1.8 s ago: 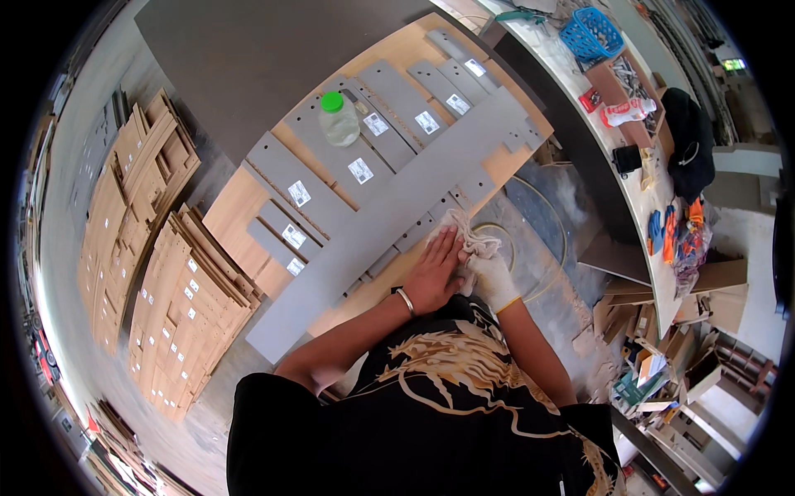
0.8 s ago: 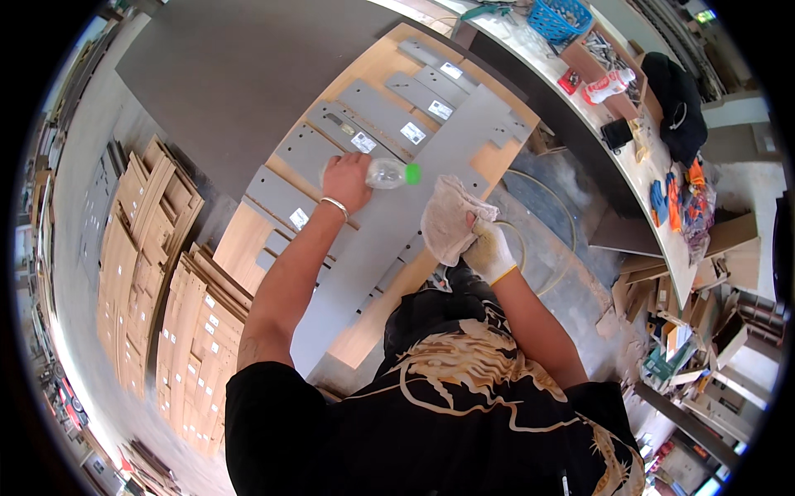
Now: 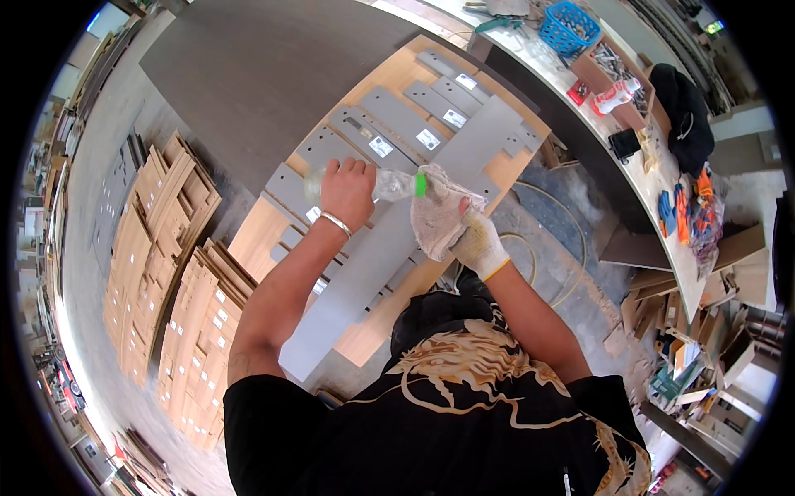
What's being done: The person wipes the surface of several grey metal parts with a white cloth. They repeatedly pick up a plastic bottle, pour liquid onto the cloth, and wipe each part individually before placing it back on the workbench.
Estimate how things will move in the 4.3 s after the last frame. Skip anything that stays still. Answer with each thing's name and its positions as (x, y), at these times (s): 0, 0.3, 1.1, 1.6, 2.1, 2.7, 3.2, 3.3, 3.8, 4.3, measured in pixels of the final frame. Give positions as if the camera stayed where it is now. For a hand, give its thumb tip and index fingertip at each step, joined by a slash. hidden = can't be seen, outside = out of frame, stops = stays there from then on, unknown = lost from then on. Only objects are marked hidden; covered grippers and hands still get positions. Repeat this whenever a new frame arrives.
white cloth: (441, 211) (437, 214) (469, 251) (489, 179) (466, 198) (491, 173) (481, 183) (506, 154) (493, 166) (495, 171)
clear plastic bottle with green cap: (366, 186) (359, 205) (335, 153) stops
left hand: (362, 192)/(368, 181) (356, 210)/(361, 200) (347, 162)/(328, 154) (354, 260)/(348, 239) unknown
right hand: (467, 197)/(440, 189) (465, 198)/(433, 193) (494, 242)/(476, 235) (475, 201)/(473, 183) (451, 213)/(448, 189) (468, 189)/(467, 168) (467, 191)/(466, 169) (489, 160)/(493, 143) (476, 178)/(479, 162) (473, 187)/(477, 168)

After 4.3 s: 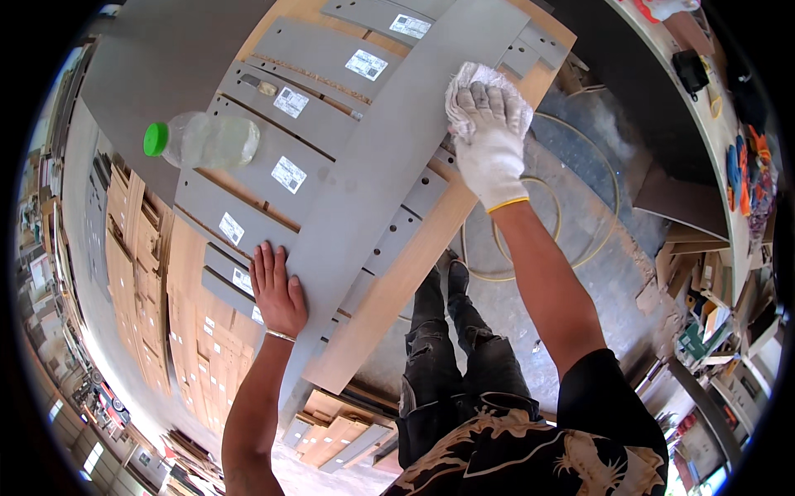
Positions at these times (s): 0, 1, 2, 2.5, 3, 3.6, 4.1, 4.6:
white cloth: (488, 103) (443, 164) (375, 271) (399, 213) (352, 303) (398, 231) (356, 299) (361, 197)
right hand: (454, 134)/(456, 101) (422, 202)/(415, 177) (365, 311)/(342, 287) (354, 300)/(344, 270) (351, 335)/(329, 313) (383, 273)/(370, 246) (352, 331)/(332, 308) (338, 241)/(328, 221)

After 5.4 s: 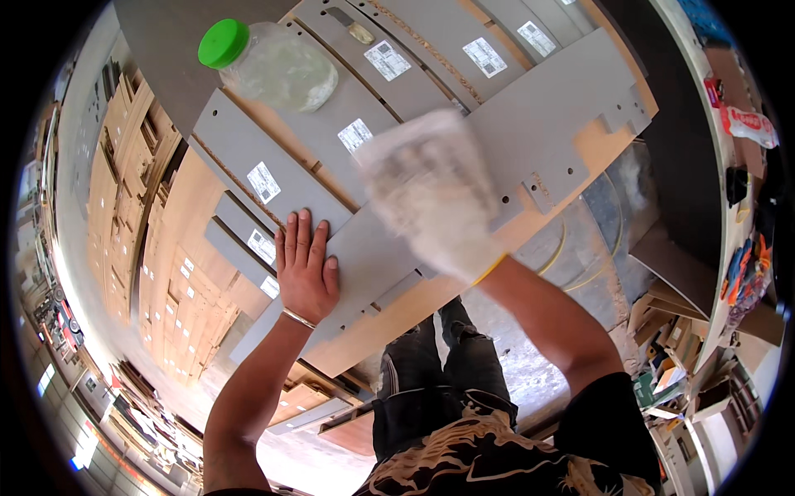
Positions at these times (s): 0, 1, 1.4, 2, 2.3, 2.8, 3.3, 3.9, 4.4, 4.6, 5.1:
white cloth: (422, 167) (410, 206) (500, 118) (513, 108) (515, 123) (473, 135) (490, 120) (546, 93) (431, 202) (504, 175) (527, 117)
left hand: (328, 256)/(321, 221) (327, 257)/(319, 222) (326, 258)/(317, 221) (326, 258)/(316, 222) (325, 257)/(316, 222) (326, 259)/(315, 223) (324, 258)/(313, 222) (332, 262)/(326, 227) (351, 249)/(340, 207) (426, 211)/(396, 173) (446, 211)/(411, 179)
right hand: (402, 200)/(390, 159) (381, 239)/(372, 207) (468, 136)/(470, 103) (488, 119)/(497, 99) (500, 122)/(504, 97) (444, 159)/(444, 123) (479, 133)/(476, 97) (518, 110)/(507, 87) (419, 267)/(397, 231) (498, 229)/(477, 197) (522, 165)/(497, 124)

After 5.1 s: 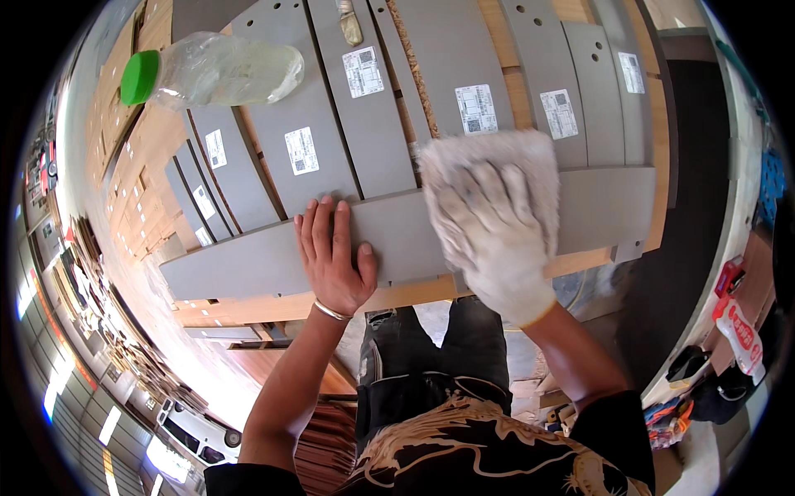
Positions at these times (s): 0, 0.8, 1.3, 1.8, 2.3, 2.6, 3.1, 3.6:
white cloth: (489, 195) (454, 186) (419, 185) (472, 185) (532, 183) (421, 197) (370, 186) (488, 221)
left hand: (362, 244)/(341, 202) (367, 240)/(348, 200) (363, 240)/(344, 199) (361, 241)/(340, 202) (357, 240)/(335, 202) (362, 237)/(326, 200) (348, 237)/(314, 215) (385, 269)/(388, 224)
right hand: (456, 238)/(448, 189) (427, 238)/(409, 194) (389, 245)/(373, 211) (426, 228)/(430, 185) (500, 210)/(502, 172) (386, 247)/(373, 212) (321, 232)/(319, 198) (525, 211)/(453, 179)

